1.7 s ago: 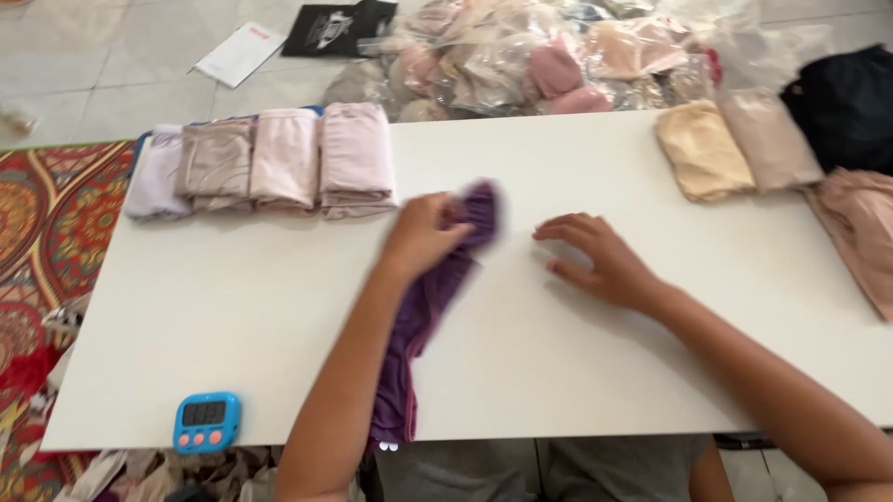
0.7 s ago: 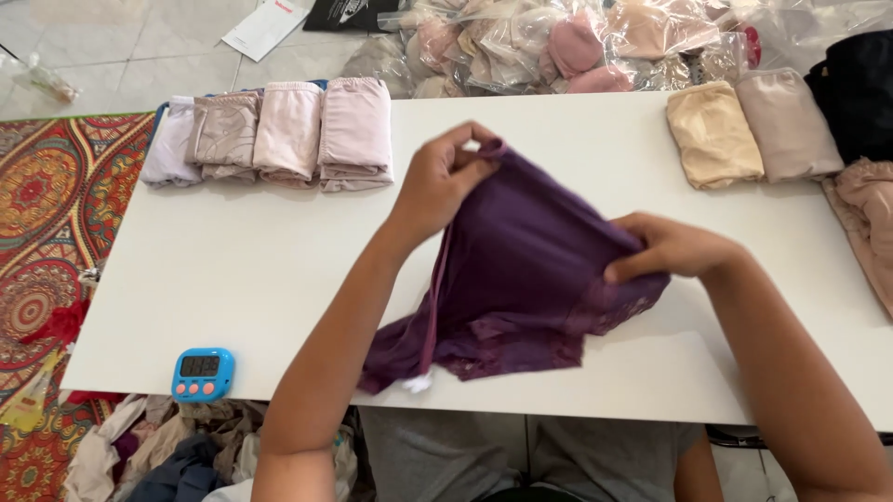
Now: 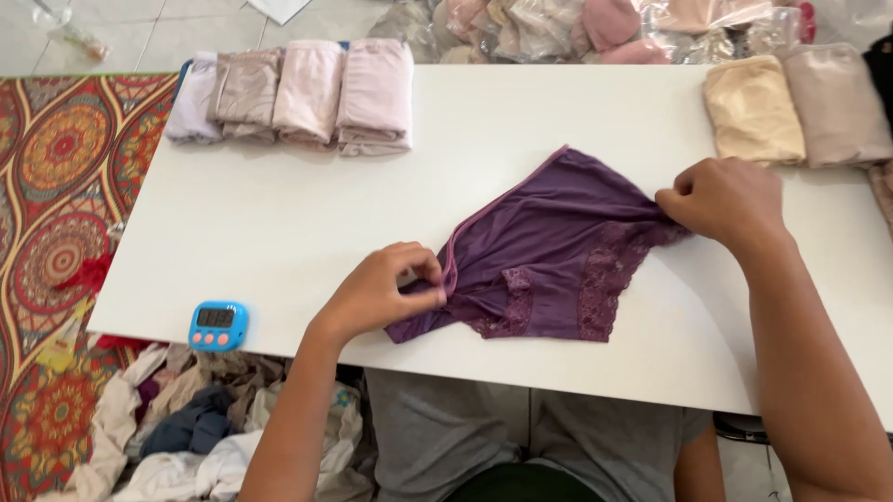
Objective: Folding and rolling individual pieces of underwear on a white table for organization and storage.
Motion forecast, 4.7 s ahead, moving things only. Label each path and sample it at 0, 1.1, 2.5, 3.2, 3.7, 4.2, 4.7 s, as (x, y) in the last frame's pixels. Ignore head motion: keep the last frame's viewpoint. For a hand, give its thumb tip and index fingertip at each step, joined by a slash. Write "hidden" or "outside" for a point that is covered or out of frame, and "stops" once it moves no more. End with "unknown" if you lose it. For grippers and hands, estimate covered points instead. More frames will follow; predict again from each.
purple lace-trimmed underwear: (547, 254) (537, 264) (565, 219) (563, 209) (565, 214) (573, 219) (572, 212)
left hand: (444, 297)/(437, 291) (390, 236)/(388, 242) (530, 186)/(518, 137) (529, 178)/(513, 121) (544, 200)/(537, 129) (558, 242)/(571, 170) (573, 280)/(603, 226)
right hand: (670, 195)/(681, 219) (663, 174)/(677, 158) (600, 196)/(598, 146) (543, 265)/(516, 206) (584, 207)/(575, 144) (627, 172)/(628, 129) (600, 190)/(594, 148)

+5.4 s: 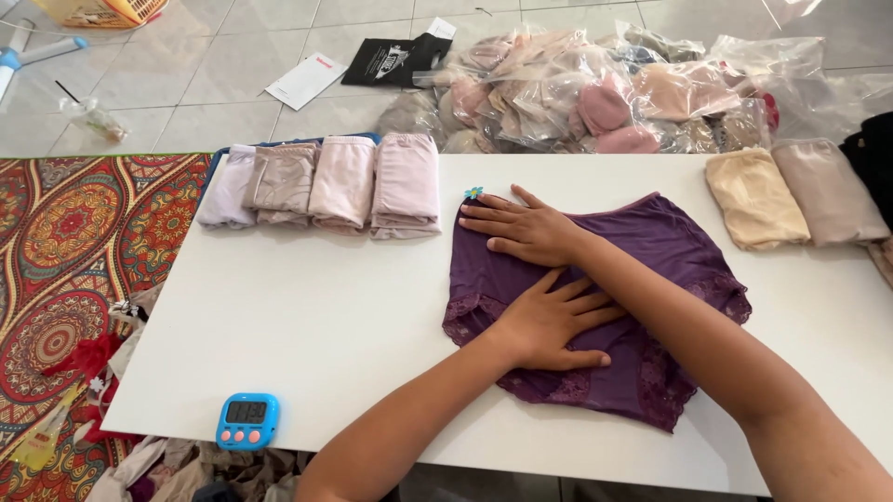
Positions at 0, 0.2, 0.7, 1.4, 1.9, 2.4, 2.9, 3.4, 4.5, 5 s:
purple lace-trimmed underwear: (607, 290) (602, 292) (589, 290) (598, 295) (595, 298) (591, 296) (587, 301) (591, 297) (573, 267) (573, 260)
left hand: (612, 362)/(624, 313) (613, 363)/(626, 309) (544, 272)/(531, 219) (541, 269)/(532, 216) (540, 270)/(530, 216) (530, 253)/(526, 210) (526, 263)/(516, 210) (541, 273)/(535, 221) (528, 259)/(522, 209) (506, 230)/(499, 200)
right hand: (484, 243)/(460, 224) (508, 212)/(484, 208) (634, 258)/(620, 219) (557, 453)/(508, 409) (554, 435)/(555, 431) (563, 412)/(532, 365) (641, 257)/(635, 210) (618, 281)/(608, 228) (591, 241)/(583, 220) (608, 202)/(603, 197)

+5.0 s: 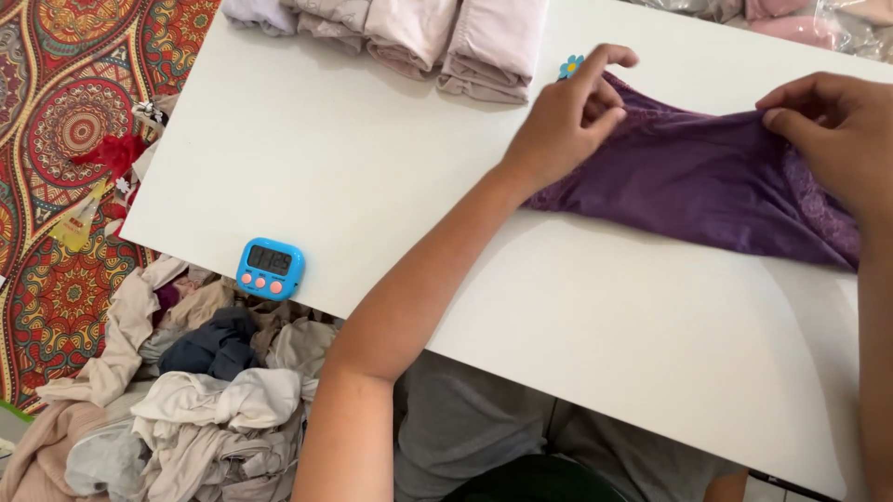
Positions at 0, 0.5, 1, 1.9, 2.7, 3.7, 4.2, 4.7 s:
purple lace-trimmed underwear: (691, 179) (686, 178) (702, 169) (753, 145) (744, 225) (773, 204) (752, 198) (753, 200)
left hand: (623, 117)/(634, 70) (602, 125)/(618, 97) (608, 118)/(596, 113) (586, 124)/(591, 121) (668, 108)/(706, 166) (685, 255)/(695, 242) (665, 189)/(678, 135) (691, 199)/(637, 193)
right hand: (766, 112)/(765, 103) (740, 143)/(749, 142) (840, 109)/(862, 124) (566, 291)/(551, 216) (786, 244)/(774, 221) (815, 240)/(841, 185) (819, 241)/(892, 169) (805, 240)/(823, 243)

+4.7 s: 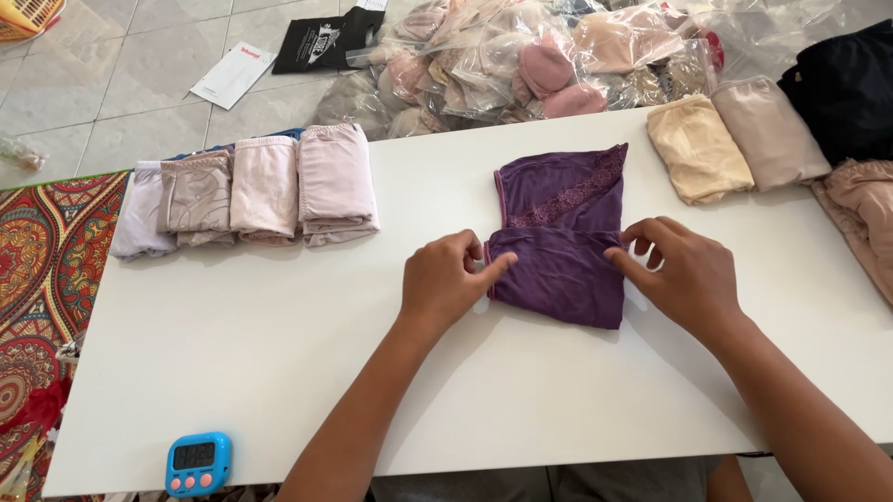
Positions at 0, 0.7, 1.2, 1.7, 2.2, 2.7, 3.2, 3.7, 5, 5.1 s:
purple lace-trimmed underwear: (558, 240) (562, 238) (562, 232) (554, 241) (549, 236) (565, 257) (562, 265) (567, 260) (553, 288) (541, 288)
left hand: (513, 258)/(477, 268) (510, 267)/(503, 246) (514, 285)/(519, 281) (532, 293)/(492, 201) (539, 296)/(519, 262) (532, 265)/(513, 259) (525, 268)/(504, 249) (515, 244)/(486, 222) (555, 297)/(526, 245) (556, 299)/(521, 233)
right hand: (610, 252)/(626, 249) (609, 266)/(610, 257) (614, 283)/(598, 280) (620, 246)/(616, 222) (593, 299)/(579, 264) (602, 278)/(593, 230) (618, 245)/(614, 218) (647, 218)/(628, 202) (586, 278)/(575, 250) (582, 283)/(568, 250)

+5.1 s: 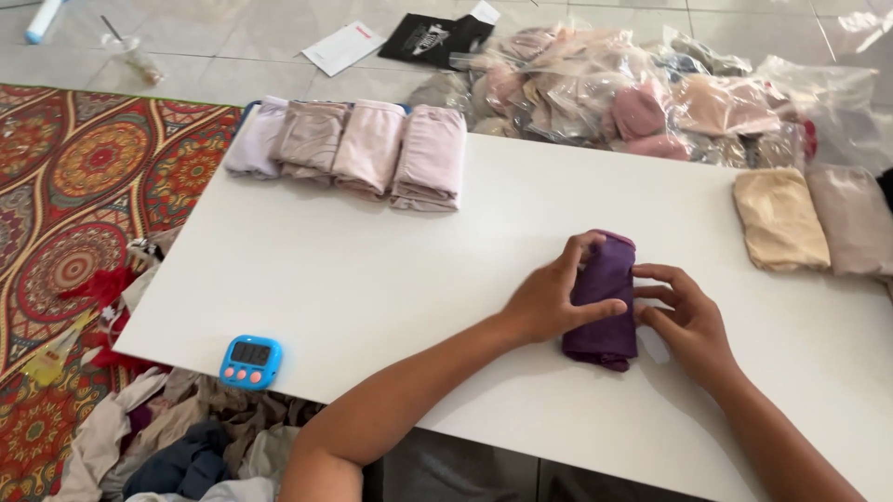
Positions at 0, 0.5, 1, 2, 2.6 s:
purple lace-trimmed underwear: (603, 300) (575, 253) (341, 150) (239, 240) (221, 105)
left hand: (621, 309)/(600, 244) (563, 254)/(557, 205) (339, 165)/(298, 110) (263, 231)/(188, 218) (234, 97)/(223, 78)
right hand: (641, 307)/(636, 274) (653, 291)/(648, 269) (645, 298)/(634, 283) stops

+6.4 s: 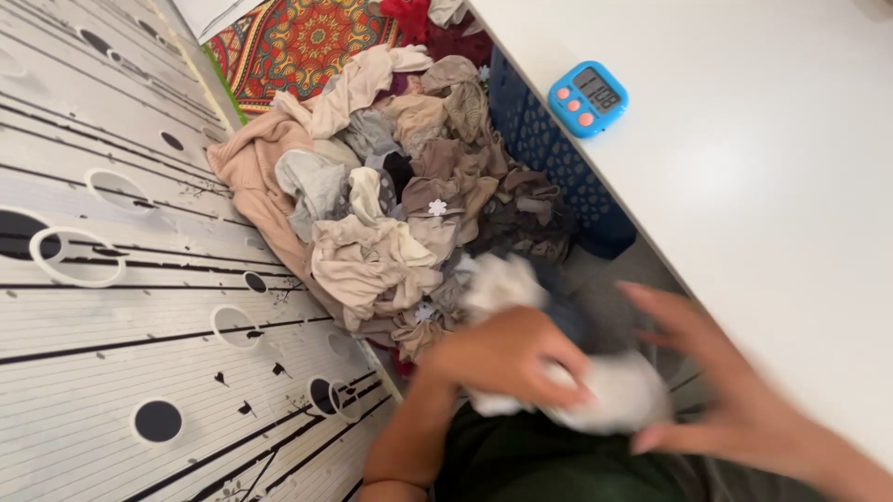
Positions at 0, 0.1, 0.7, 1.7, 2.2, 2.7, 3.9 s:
bunch of white and slate-blue underwear: (565, 363) (553, 362) (558, 370) (574, 375) (580, 361) (576, 368) (618, 375)
light beige underwear: (435, 237) (435, 237) (449, 190) (511, 272) (564, 320) stops
pinkish taupe underwear: hidden hidden hidden (432, 228) (455, 227) (453, 217) (613, 286)
left hand: (580, 396)/(568, 400) (619, 441)/(599, 441) (431, 169)/(433, 176) (579, 389)/(597, 372) (462, 222)/(440, 206) (462, 205)/(462, 211) (528, 205)/(530, 209)
right hand: (647, 439)/(642, 302) (583, 435)/(571, 324) (597, 390)/(576, 338) (573, 397)/(570, 313) (572, 397)/(547, 385) (574, 399)/(546, 382) (706, 316)/(675, 303)

